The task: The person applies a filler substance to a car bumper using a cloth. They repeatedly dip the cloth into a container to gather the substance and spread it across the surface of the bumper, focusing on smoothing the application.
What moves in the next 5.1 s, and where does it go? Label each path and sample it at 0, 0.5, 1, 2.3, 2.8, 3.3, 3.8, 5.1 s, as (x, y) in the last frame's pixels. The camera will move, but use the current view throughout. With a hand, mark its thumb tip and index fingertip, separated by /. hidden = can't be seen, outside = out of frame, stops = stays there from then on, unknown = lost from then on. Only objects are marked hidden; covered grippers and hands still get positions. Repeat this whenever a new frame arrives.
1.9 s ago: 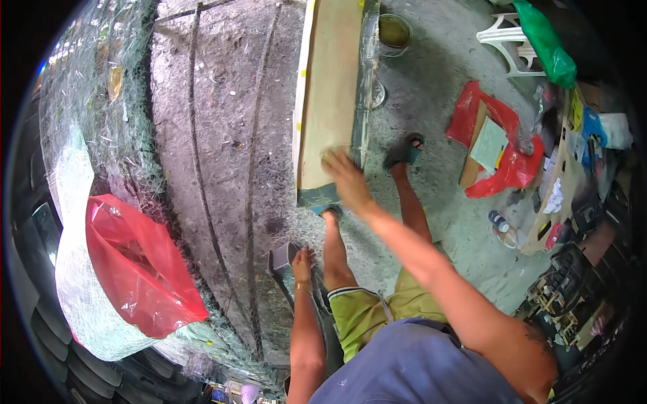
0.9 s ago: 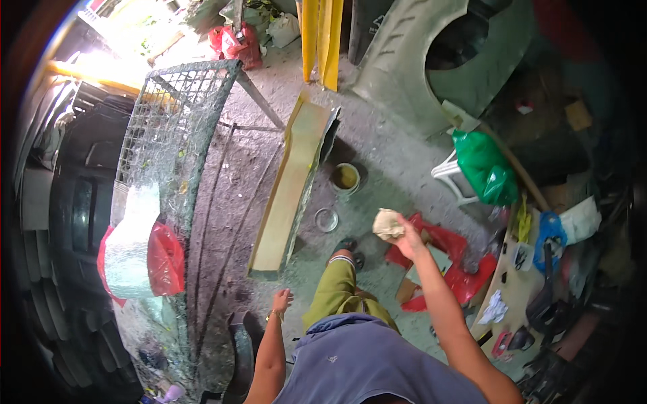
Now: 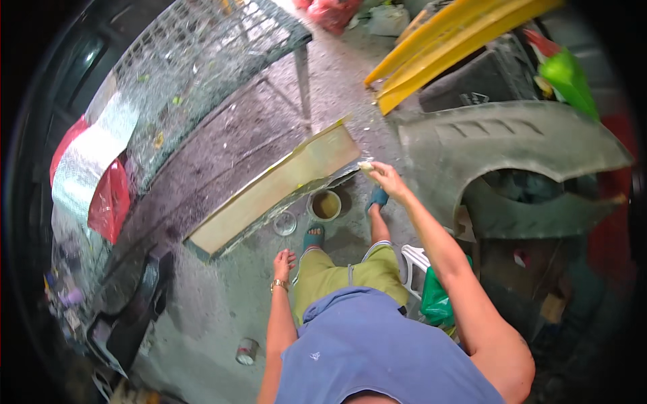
beige applicator cloth: (366, 166) (290, 190) (318, 178) (333, 180) (400, 152) (332, 182) (300, 181) (346, 139)
left hand: (286, 249)/(290, 250) (337, 286)/(340, 285) (332, 263)/(334, 259) (317, 208)/(333, 188) (333, 212)/(336, 208) (320, 212)/(335, 193) (325, 221)/(336, 201) (330, 110)/(330, 131)
right hand: (369, 173)/(365, 166) (296, 189)/(291, 194) (323, 176)/(324, 177) (340, 176)/(334, 179) (405, 153)/(397, 152) (346, 186)/(334, 180) (303, 178)/(300, 179) (352, 146)/(348, 138)

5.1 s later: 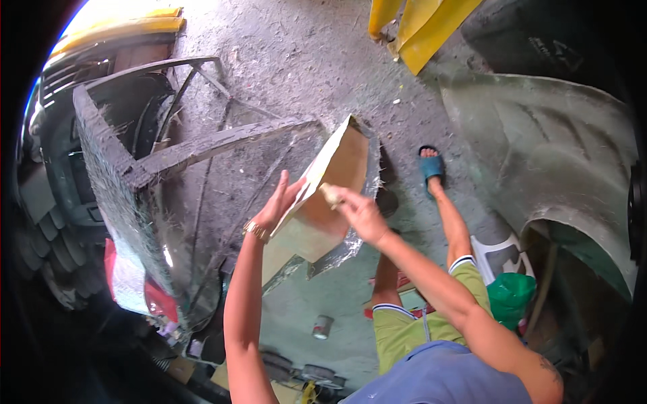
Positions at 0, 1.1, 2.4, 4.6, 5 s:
beige applicator cloth: (331, 195) (339, 201) (358, 119) (349, 121) (341, 131)
left hand: (286, 172)/(310, 180) (289, 158)/(318, 173) (328, 117)/(339, 133) (332, 109)/(342, 126) (330, 121)/(340, 134)
right hand: (341, 205)/(334, 190) (346, 205)/(340, 191) (359, 121)/(357, 120) (349, 122)/(347, 122) (341, 136)/(337, 136)

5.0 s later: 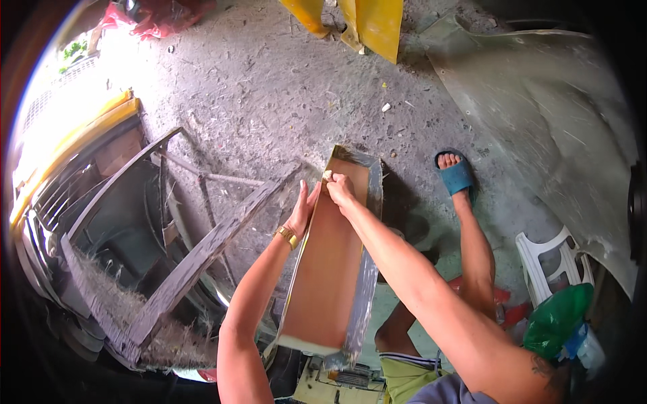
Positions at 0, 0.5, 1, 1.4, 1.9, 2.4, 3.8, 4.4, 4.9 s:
beige applicator cloth: (328, 176) (317, 221) (306, 279) (287, 333) (392, 230) (331, 299) (382, 162) (392, 151) (379, 163)
left hand: (303, 181)/(325, 182) (281, 239)/(313, 230) (265, 288)/(303, 266) (248, 287)/(296, 263) (254, 392)/(255, 373) (349, 370)/(367, 353) (352, 367)/(357, 361) (357, 372)/(364, 365) (354, 370)/(356, 360)
right hand: (329, 183)/(325, 184) (317, 233)/(314, 235) (305, 288)/(301, 286) (293, 341)/(286, 334) (388, 235)/(385, 226) (346, 304)/(331, 298) (384, 161)/(383, 160) (395, 154)/(396, 154) (384, 161)/(377, 164)

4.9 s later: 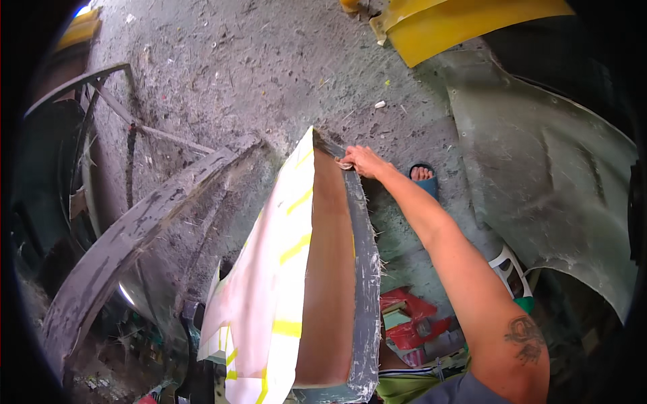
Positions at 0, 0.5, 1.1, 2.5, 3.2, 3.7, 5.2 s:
beige applicator cloth: (345, 164) (413, 185) (348, 148) (434, 234) (404, 324) (411, 349) (407, 349)
round metal can lid: (297, 277) (297, 277) (297, 277) (297, 277) (297, 277) (297, 277) (335, 282)
left hand: (336, 399)/(331, 387) (331, 396)/(342, 388) (340, 387)/(338, 380) (330, 380)/(342, 368) (341, 342)/(342, 340) (315, 279)/(317, 278) (355, 287)/(353, 282)
right hand: (352, 163)/(343, 165) (415, 189)/(414, 178) (358, 152)/(345, 144) (431, 229)/(429, 219) (411, 312)/(405, 302) (427, 337)/(425, 324) (425, 338)/(418, 327)

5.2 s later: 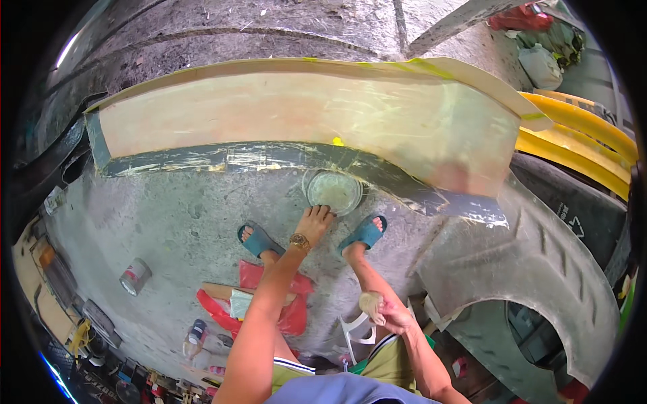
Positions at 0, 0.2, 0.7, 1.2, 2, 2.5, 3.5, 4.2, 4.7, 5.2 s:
beige applicator cloth: (371, 305) (365, 268) (341, 195) stops
left hand: (325, 220)/(330, 213) (324, 247)/(327, 237) (247, 299)/(247, 295) (212, 314)/(214, 311) (181, 343)/(183, 339) (130, 318)/(136, 315) (65, 270)/(69, 266) (154, 293)/(168, 292) (176, 346)/(178, 341) (180, 345)/(176, 342)
right hand: (379, 309)/(369, 297) (369, 270)/(367, 260) (392, 235)/(389, 222) (388, 290)/(385, 275) (197, 199)/(199, 202) (72, 192)/(77, 185) (61, 157)/(64, 158) (40, 218)/(44, 214) (63, 222)/(65, 217) (192, 350)/(189, 347)

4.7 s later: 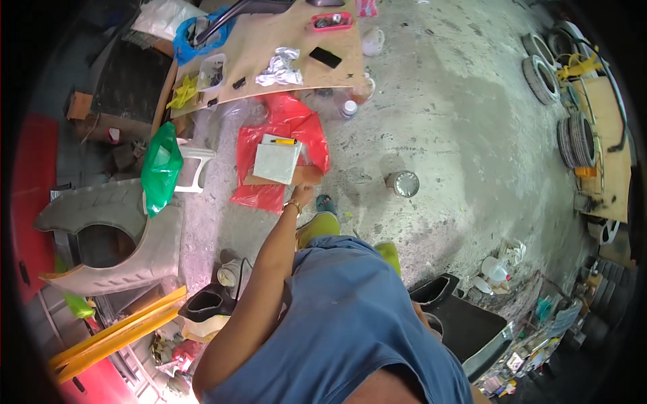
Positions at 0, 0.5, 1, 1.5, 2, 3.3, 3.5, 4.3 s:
white wiping rag: (282, 71) (282, 71) (280, 73) (257, 180) (288, 288) (415, 392) (417, 377) (500, 374)
left hand: (311, 189)/(311, 190) (270, 246)/(274, 246) (333, 238)/(332, 240) (269, 194)/(270, 186) (298, 273)/(292, 283) (396, 375)/(399, 375) (402, 365)/(404, 366) (494, 363)/(483, 366)
right hand: (404, 299)/(403, 300) (333, 126)/(338, 128) (295, 82)/(297, 81) (281, 176)/(283, 172) (294, 293)/(267, 304) (376, 395)/(379, 389) (416, 390)/(417, 377) (498, 387)/(509, 383)

